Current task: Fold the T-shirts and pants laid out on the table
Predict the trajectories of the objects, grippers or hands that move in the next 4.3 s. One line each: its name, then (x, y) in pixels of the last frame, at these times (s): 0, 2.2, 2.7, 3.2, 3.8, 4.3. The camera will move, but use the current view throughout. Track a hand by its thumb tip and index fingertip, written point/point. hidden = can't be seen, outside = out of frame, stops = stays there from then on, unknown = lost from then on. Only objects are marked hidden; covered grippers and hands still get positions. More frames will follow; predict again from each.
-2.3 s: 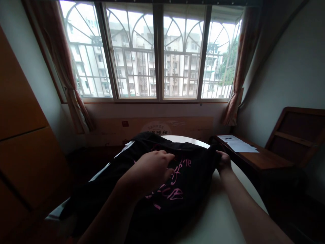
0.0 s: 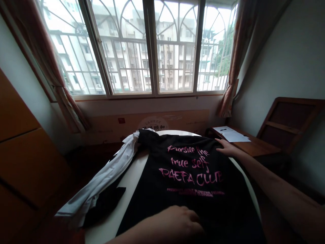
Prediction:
black T-shirt with pink lettering: (189, 184) hidden hidden (196, 193) (187, 186) (186, 182)

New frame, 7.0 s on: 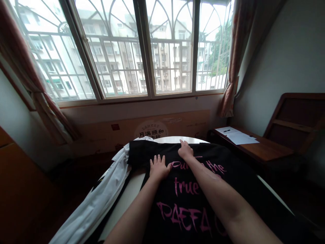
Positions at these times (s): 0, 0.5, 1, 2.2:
right hand: (182, 148)/(181, 140) (196, 145)/(195, 140) (199, 150)/(196, 149) (177, 146)/(179, 141)

